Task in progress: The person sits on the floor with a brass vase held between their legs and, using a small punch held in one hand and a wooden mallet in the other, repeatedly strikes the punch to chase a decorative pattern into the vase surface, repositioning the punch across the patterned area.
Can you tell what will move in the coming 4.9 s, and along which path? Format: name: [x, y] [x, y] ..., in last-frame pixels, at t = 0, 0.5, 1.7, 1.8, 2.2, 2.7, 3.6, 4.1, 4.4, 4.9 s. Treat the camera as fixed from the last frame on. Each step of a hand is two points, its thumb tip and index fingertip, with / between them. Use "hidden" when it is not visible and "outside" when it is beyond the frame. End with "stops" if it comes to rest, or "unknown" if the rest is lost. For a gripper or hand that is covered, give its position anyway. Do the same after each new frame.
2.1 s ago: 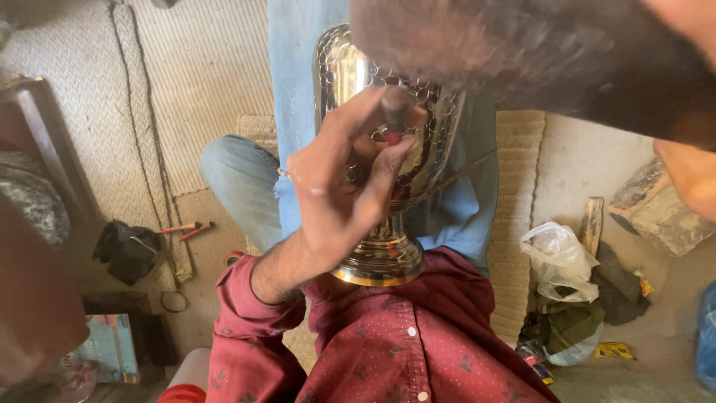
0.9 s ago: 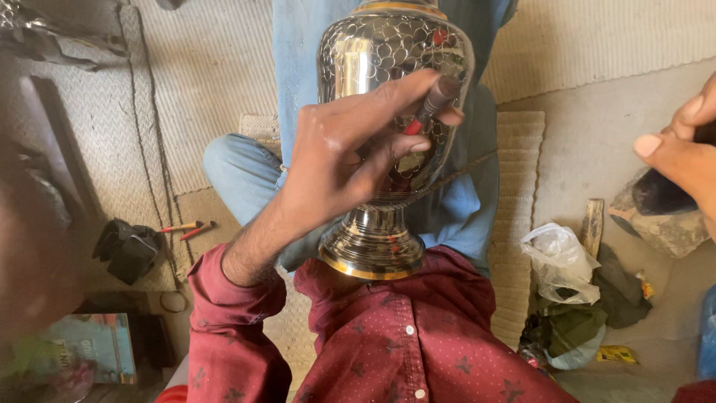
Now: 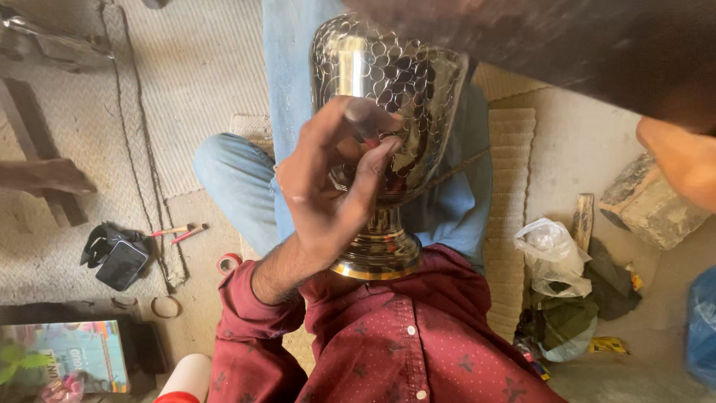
small metal punch with red band: [365, 129] [427, 113] [461, 208] [462, 203] [476, 165] [467, 204] [372, 112] [348, 125] [387, 121] [402, 134]
dark flat wooden mallet: [559, 45] [664, 57] [569, 260] [528, 229] [568, 258] [605, 295] [594, 145] [646, 69] [532, 61] [541, 106]
left hand: [386, 142]/[359, 99] [414, 140]/[428, 79] [436, 213]/[501, 220] [438, 204]/[494, 212] [432, 185]/[504, 155] [437, 206]/[501, 213] [391, 137]/[365, 87] [379, 144]/[339, 112] [394, 140]/[381, 97] [401, 149]/[409, 97]
right hand: [637, 97]/[577, 27] [637, 126]/[650, 108] [518, 224]/[550, 224] [513, 221]/[535, 226] [443, 222]/[497, 197] [528, 239]/[591, 241] [535, 193]/[617, 161] [582, 142]/[567, 98] [601, 136]/[581, 80] [611, 177]/[623, 105]

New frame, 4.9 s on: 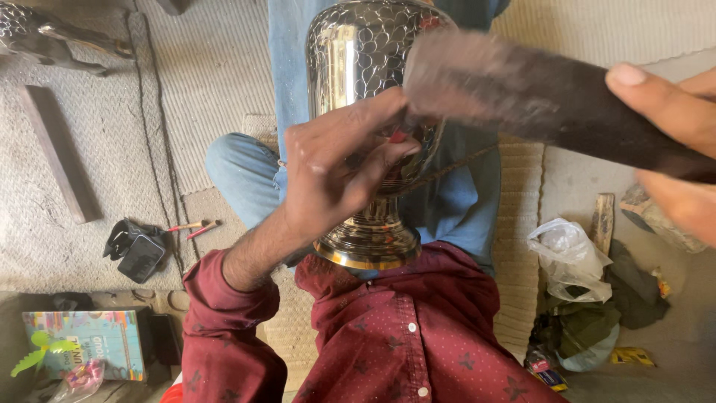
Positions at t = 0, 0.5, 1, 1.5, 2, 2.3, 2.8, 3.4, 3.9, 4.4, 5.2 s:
small metal punch with red band: [403, 127] [460, 154] [459, 208] [475, 197] [465, 202] [473, 194] [410, 124] hidden hidden [438, 163] [470, 174]
dark flat wooden mallet: [554, 101] [651, 145] [527, 239] [603, 253] [605, 252] [617, 264] [574, 181] [446, 105] [496, 134] [655, 156] [519, 207]
left hand: [403, 142]/[407, 89] [440, 172]/[487, 130] [434, 208]/[500, 215] [440, 205]/[511, 202] [428, 203]/[491, 199] [438, 203]/[510, 194] [414, 140]/[432, 99] [345, 182]/[290, 152] [364, 162]/[355, 145] [412, 173]/[442, 139] [447, 189]/[504, 168]
right hand: [631, 174]/[642, 98] [576, 204]/[629, 151] [513, 225]/[542, 228] [521, 231]/[597, 226] [520, 219]/[579, 221] [535, 214]/[581, 228] [535, 204]/[600, 188] [605, 163]/[535, 131] [612, 186]/[565, 121] [587, 200]/[595, 190] [480, 234]/[531, 211]

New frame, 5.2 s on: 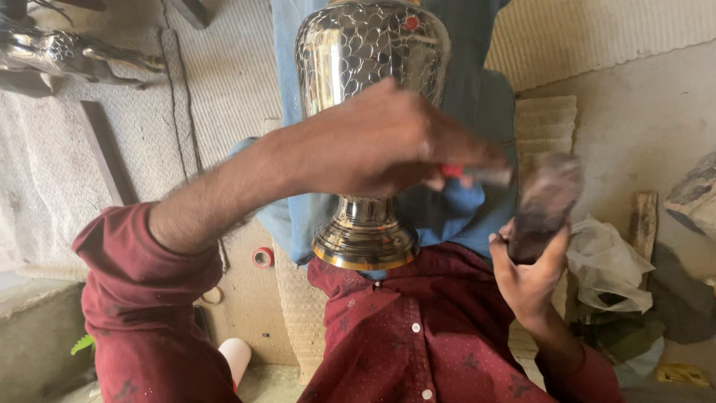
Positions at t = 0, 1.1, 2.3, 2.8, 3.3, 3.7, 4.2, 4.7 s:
small metal punch with red band: [474, 174] [471, 168] [354, 170] [456, 154] [468, 185] [468, 193] [471, 181] [464, 207]
dark flat wooden mallet: [545, 207] [627, 175] [498, 131] [547, 153] [609, 218] [603, 229] [516, 209] [603, 272]
left hand: [452, 189]/[509, 167] [409, 169]/[493, 143] [378, 162]/[358, 152] [422, 169]/[462, 130] [418, 183]/[488, 176] [438, 203]/[499, 190] [448, 193]/[494, 179] [439, 205]/[486, 211]
right hand: [502, 235]/[558, 211] [535, 210]/[617, 178] [599, 163]/[596, 89] [577, 206]/[620, 146] [517, 235]/[587, 211] [509, 237]/[602, 225] [485, 242]/[532, 215] [500, 241]/[583, 250]

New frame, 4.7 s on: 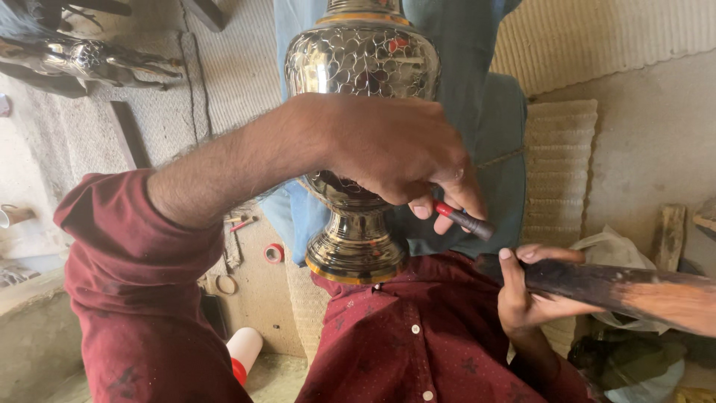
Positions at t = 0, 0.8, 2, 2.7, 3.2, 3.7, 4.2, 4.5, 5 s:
small metal punch with red band: [462, 219] [455, 168] [334, 174] [378, 165] [434, 167] [467, 172] [466, 213] [473, 173] [410, 143]
dark flat wooden mallet: [615, 289] [566, 161] [506, 130] [515, 135] [534, 153] [537, 205] [528, 234] [622, 188] [536, 117]
left hand: [437, 216]/[485, 224] [420, 177]/[467, 135] [366, 179]/[320, 164] [386, 174]/[378, 162] [406, 177]/[419, 157] [433, 193]/[494, 165] [435, 213]/[499, 219] [440, 191]/[496, 160] [396, 152]/[418, 103]
right hand: [509, 249]/[595, 264] [551, 209]/[603, 180] [642, 176]/[605, 112] [615, 187]/[579, 111] [589, 208]/[616, 138] [501, 233]/[545, 204] [513, 243]/[569, 242] [540, 220]/[606, 185] [590, 176]/[598, 114]

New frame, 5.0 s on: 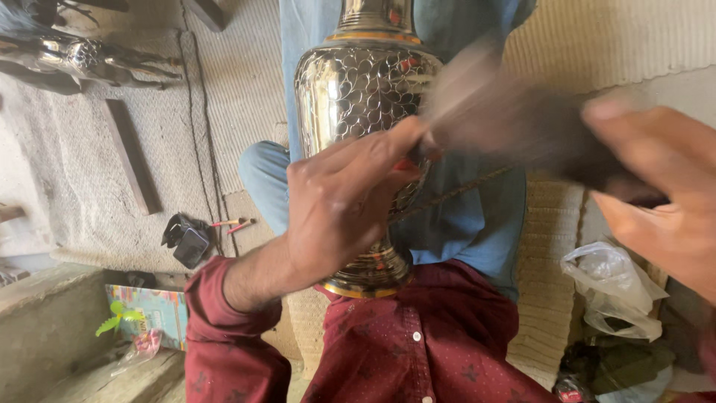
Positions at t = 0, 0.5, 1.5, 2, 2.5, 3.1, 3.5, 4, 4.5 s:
small metal punch with red band: [416, 154] [372, 173] [402, 142] [419, 124] [474, 167] [473, 217] [481, 195] [475, 217] [471, 165]
dark flat wooden mallet: [537, 129] [496, 128] [477, 177] [612, 263] [651, 275] [592, 268] [571, 238] [596, 272] [590, 170]
left hand: [401, 163]/[426, 117] [381, 177]/[368, 165] [367, 197]/[314, 180] [422, 157]/[428, 93] [437, 193]/[503, 142] [439, 227]/[515, 225] [448, 212]/[520, 201] [436, 223]/[513, 224] [440, 185]/[489, 144]
right hand: [589, 187]/[598, 128] [642, 180]/[588, 111] [638, 186]/[544, 143] [466, 234]/[552, 201] [580, 262]/[715, 270] [515, 245]/[556, 246] [518, 244]/[581, 242] [534, 248]/[624, 266] [563, 221]/[630, 177]

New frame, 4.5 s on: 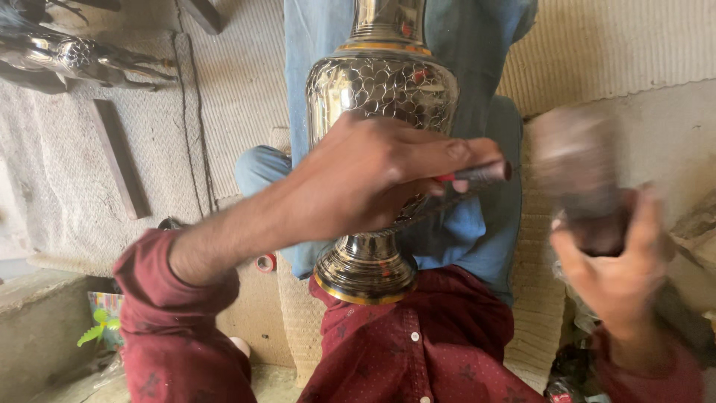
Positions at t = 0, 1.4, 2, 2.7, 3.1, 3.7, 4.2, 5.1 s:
small metal punch with red band: [474, 174] [421, 99] [425, 163] hidden hidden hidden hidden [371, 112]
dark flat wooden mallet: [582, 179] [638, 250] [681, 195] [529, 170] [523, 177] [542, 182] [552, 175] [630, 263]
left hand: [443, 192]/[493, 153] [422, 145]/[427, 65] [427, 179]/[415, 143] [397, 182]/[394, 165] [382, 187]/[351, 166] [396, 184]/[388, 164] [402, 183]/[399, 159] [391, 139]/[368, 80]
right hand: [556, 227]/[621, 186] [495, 241]/[567, 204] [557, 243]/[627, 227] [640, 229]/[610, 186] [659, 225]/[585, 184] [671, 235]/[629, 167] [660, 235]/[630, 169] [495, 227]/[604, 205]

